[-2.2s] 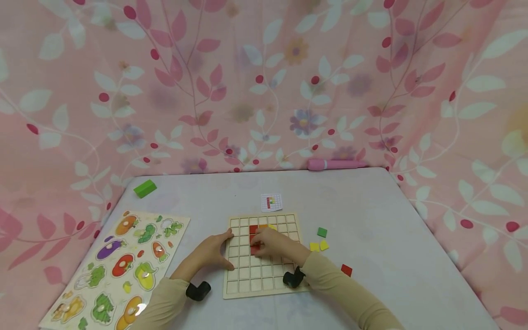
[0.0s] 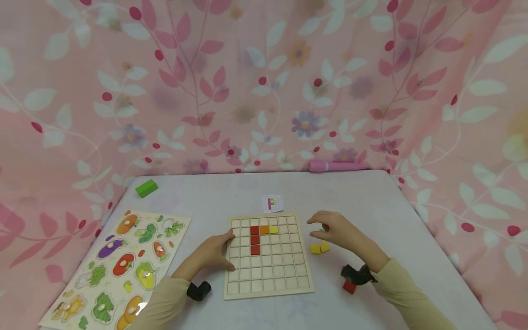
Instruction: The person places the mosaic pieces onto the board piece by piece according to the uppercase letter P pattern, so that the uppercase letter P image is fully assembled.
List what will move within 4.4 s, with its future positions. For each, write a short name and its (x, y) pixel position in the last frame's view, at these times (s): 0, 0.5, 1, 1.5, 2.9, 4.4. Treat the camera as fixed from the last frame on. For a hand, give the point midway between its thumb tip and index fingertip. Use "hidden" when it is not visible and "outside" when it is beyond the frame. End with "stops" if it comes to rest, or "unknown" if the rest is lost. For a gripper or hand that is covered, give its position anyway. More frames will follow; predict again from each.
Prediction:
red square mosaic tile: (347, 272) (347, 272) (347, 272) (347, 272) (333, 260) (285, 246)
right hand: (307, 231) (330, 251) (334, 269) (336, 275) (327, 265) (278, 252)

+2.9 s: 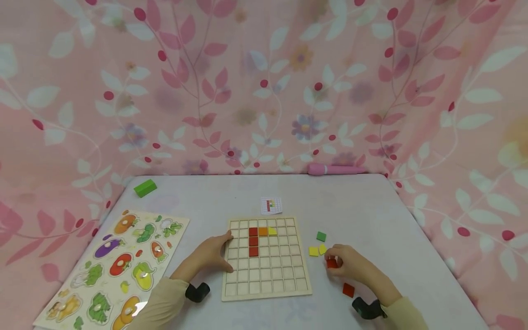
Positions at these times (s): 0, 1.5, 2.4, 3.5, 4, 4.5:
red square mosaic tile: (332, 262) (284, 248) (259, 258) (254, 258) stops
right hand: (325, 267) (277, 254) (253, 263) (247, 266) (249, 266) (264, 268)

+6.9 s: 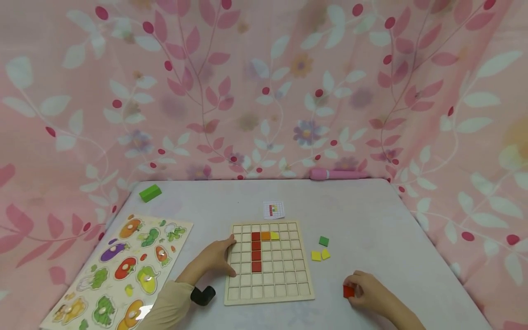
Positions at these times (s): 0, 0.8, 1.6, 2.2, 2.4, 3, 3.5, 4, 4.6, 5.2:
red square mosaic tile: (348, 291) (329, 272) (284, 258) (265, 265) (260, 268) (256, 274) (256, 276) (254, 278) (256, 277) (257, 274)
right hand: (345, 296) (325, 277) (279, 263) (260, 267) (256, 271) (253, 277) (251, 278) stops

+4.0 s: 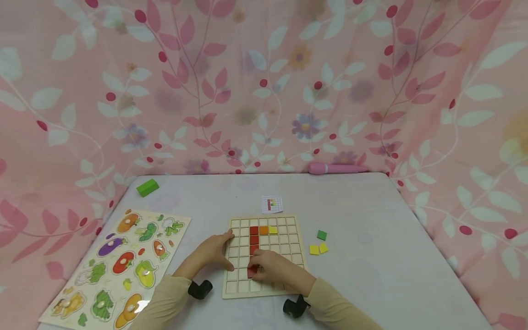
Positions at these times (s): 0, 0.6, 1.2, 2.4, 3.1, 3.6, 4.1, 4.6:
right hand: (247, 276) (250, 275) (249, 276) (254, 279) (280, 256) (304, 241) (317, 235) (320, 238)

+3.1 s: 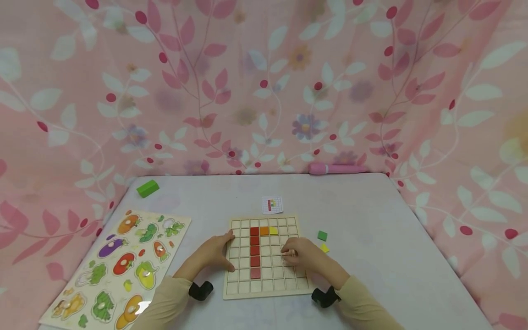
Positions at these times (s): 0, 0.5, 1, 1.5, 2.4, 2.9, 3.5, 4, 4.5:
green square mosaic tile: (322, 236) (322, 235) (322, 234) (322, 235) (321, 234) (310, 229) (292, 229) (279, 236) (270, 243)
right hand: (281, 257) (305, 242) (318, 236) (320, 238) (319, 237) (309, 233) (291, 232) (278, 239) (268, 247)

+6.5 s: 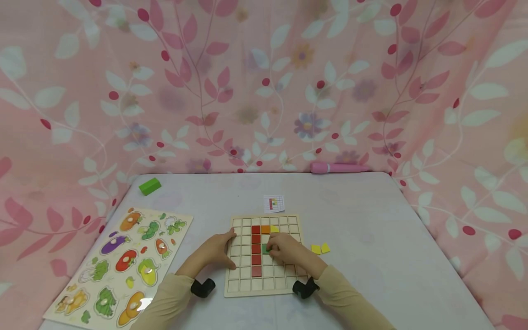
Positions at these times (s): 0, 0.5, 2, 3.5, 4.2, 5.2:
right hand: (266, 254) (276, 243) (325, 251) (323, 251) (322, 250) (326, 246)

